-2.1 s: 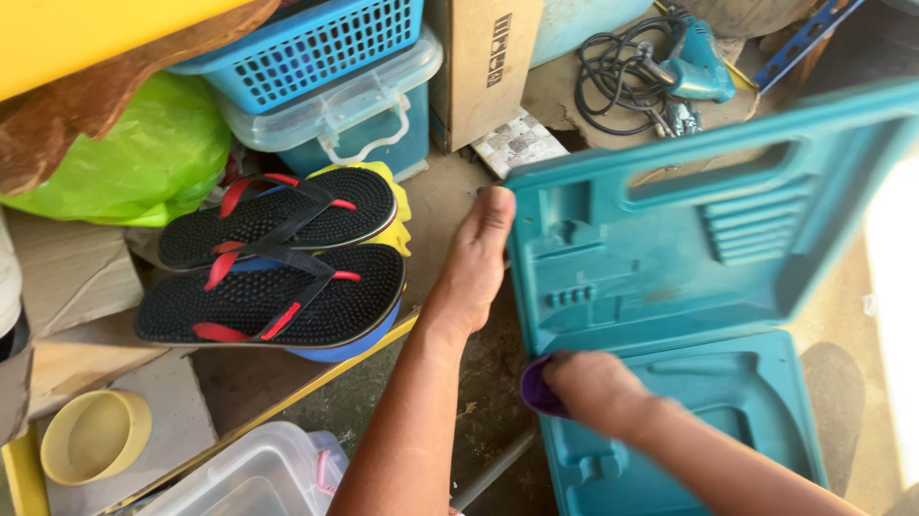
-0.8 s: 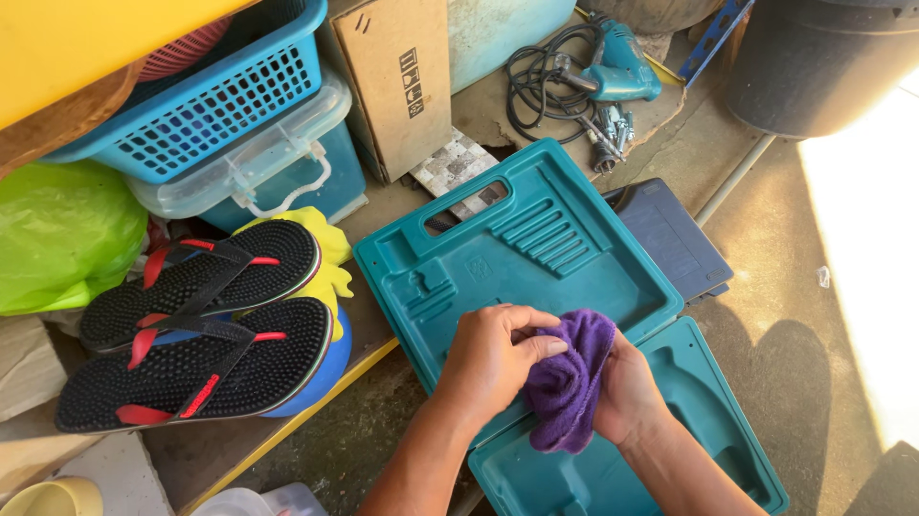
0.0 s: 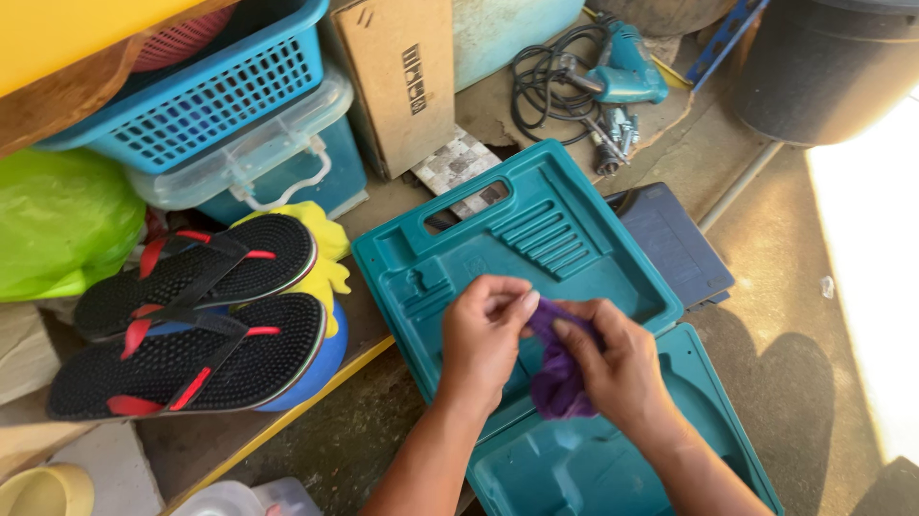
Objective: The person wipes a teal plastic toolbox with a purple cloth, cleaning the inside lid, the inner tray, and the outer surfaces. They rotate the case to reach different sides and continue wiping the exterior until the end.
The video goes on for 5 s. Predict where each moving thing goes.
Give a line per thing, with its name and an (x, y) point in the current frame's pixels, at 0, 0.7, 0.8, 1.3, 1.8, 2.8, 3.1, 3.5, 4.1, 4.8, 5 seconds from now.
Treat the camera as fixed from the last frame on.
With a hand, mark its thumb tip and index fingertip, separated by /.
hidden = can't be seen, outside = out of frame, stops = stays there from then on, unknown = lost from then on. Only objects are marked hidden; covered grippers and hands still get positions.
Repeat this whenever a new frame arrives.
teal plastic toolbox: (553, 337) (541, 316) (539, 318) (537, 311) (539, 307) (527, 311) (532, 322) (517, 333) (525, 331) (534, 334) (536, 335)
purple cloth: (561, 361) (548, 274) (544, 273) (534, 272) (496, 263) (433, 259) (447, 264) (431, 273) (427, 284) (492, 300) (492, 300)
left hand: (529, 296)/(523, 289) (534, 322)/(517, 277) (533, 322)/(516, 276) (531, 322)/(513, 277) (528, 324)/(508, 283) (527, 322)/(509, 274) (516, 324)/(502, 276) (408, 313)/(351, 291) (414, 316)/(363, 290) stops
right hand: (563, 324)/(564, 307) (520, 191)/(528, 189) (518, 189)/(525, 187) (483, 193)/(489, 190) (445, 219)/(445, 212) (377, 243)/(376, 233) (428, 255)/(418, 244) (394, 253)/(387, 244) (396, 251)/(405, 248) (424, 285)/(415, 276) (419, 309)/(408, 300)

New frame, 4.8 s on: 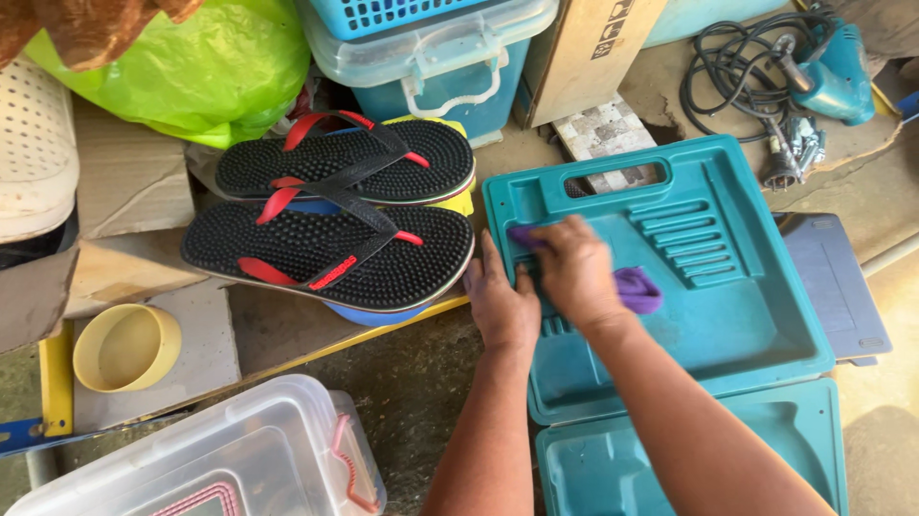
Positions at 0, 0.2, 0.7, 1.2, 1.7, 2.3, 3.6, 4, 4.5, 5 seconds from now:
purple cloth: (620, 284) (624, 284) (587, 280) (609, 253) (621, 265) (609, 271) (627, 286) (626, 324) (629, 330) (615, 318)
left hand: (523, 268)/(483, 230) (522, 269)/(483, 229) (523, 270)/(483, 229) (517, 255)/(488, 229) (502, 249)/(494, 230) stops
right hand: (548, 247)/(542, 234) (537, 270)/(530, 257) (541, 237)/(532, 230) (549, 243)/(540, 231) (554, 257)/(542, 248) (548, 282)/(543, 273) (555, 300)/(547, 290) (551, 358)/(541, 334) (547, 319)/(535, 304) (606, 268)/(595, 255)

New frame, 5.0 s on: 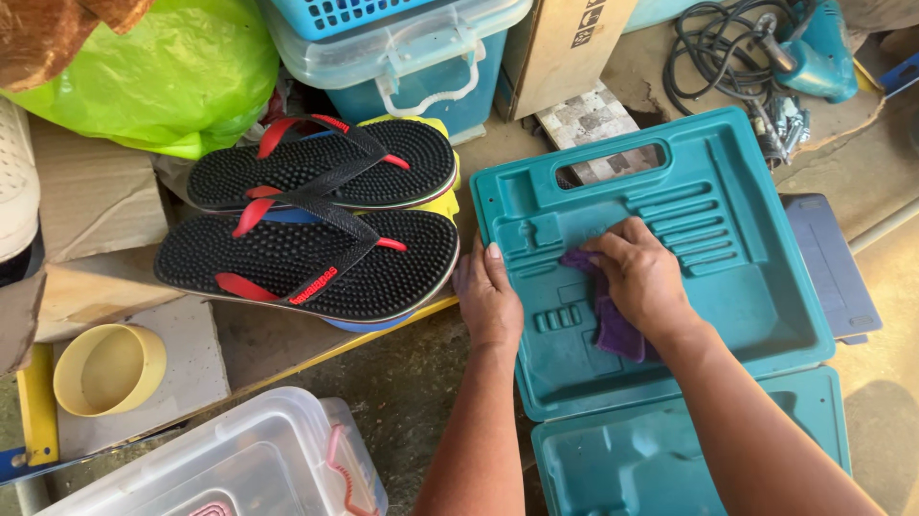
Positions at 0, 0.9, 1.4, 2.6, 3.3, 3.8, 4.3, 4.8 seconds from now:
purple cloth: (610, 312) (602, 299) (601, 298) (591, 292) (603, 308) (596, 302) (594, 290) (567, 290)
right hand: (598, 262)/(587, 249) (552, 236)/(534, 233) (560, 233)/(538, 224) (548, 227)/(544, 218) (550, 235)/(536, 230) (551, 232)/(530, 222) (555, 242)/(547, 234) (539, 243)/(534, 237)

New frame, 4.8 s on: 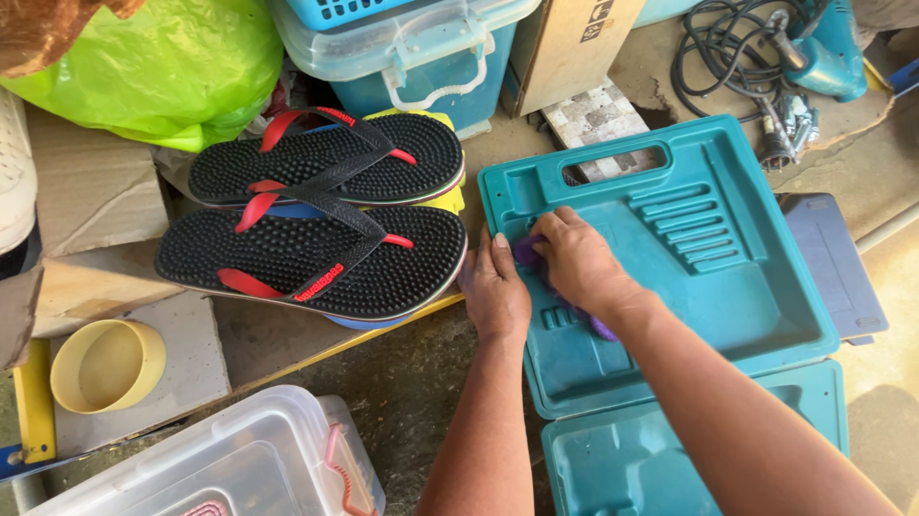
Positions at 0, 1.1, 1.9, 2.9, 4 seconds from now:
purple cloth: (574, 291) (695, 311) (615, 291) (598, 295) (614, 293)
right hand: (546, 243)/(542, 238) (722, 237)/(728, 219) (616, 230)/(613, 221) (590, 251)/(586, 239) (608, 231)/(610, 228)

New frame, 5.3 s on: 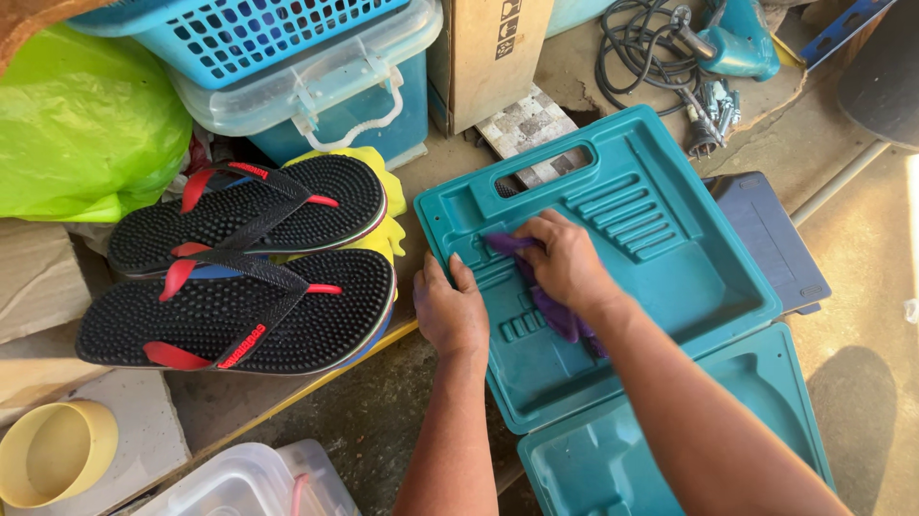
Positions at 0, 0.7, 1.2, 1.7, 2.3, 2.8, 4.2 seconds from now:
purple cloth: (554, 294) (558, 295) (565, 296) (541, 304) (580, 292) (571, 304) (608, 290)
right hand: (526, 249)/(521, 233) (526, 248)/(506, 242) (528, 251)/(503, 245) (491, 253)/(487, 253) (561, 266)/(558, 252) (549, 284)/(534, 271) (599, 267)/(572, 261)

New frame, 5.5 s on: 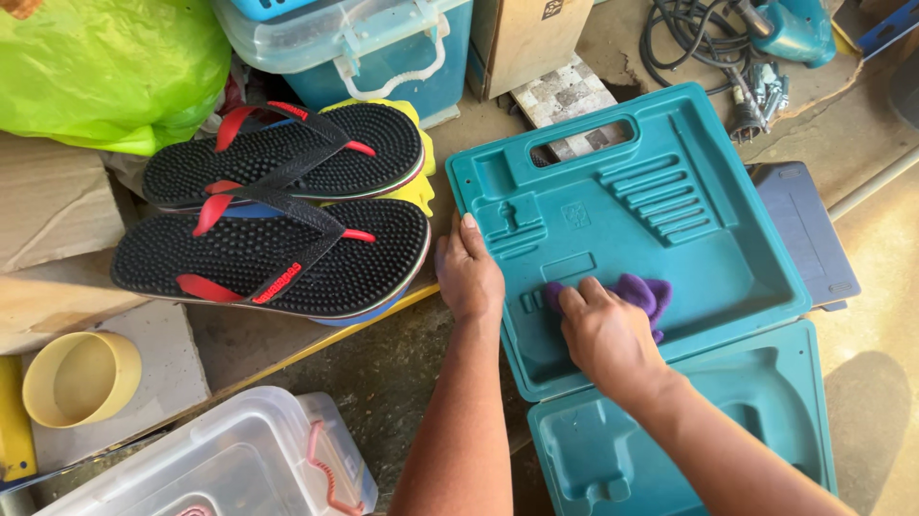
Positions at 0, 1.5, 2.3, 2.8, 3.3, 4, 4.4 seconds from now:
teal plastic toolbox: (649, 305) (646, 302) (643, 305) (647, 311) (641, 325) (658, 332) (661, 334)
purple cloth: (632, 300) (608, 317) (619, 309) (637, 324) (765, 329) (738, 328) (733, 333)
left hand: (470, 217)/(464, 208) (488, 227)/(448, 200) (487, 226)/(448, 200) (488, 226)/(447, 198) (495, 223)/(447, 203) (510, 262)/(475, 234) (511, 260)/(477, 230)
right hand: (568, 319)/(567, 308) (534, 320)/(540, 314) (555, 306)/(565, 302) (660, 320)/(659, 310) (770, 273)/(761, 260) (625, 307)/(617, 297) (619, 312)/(607, 305)

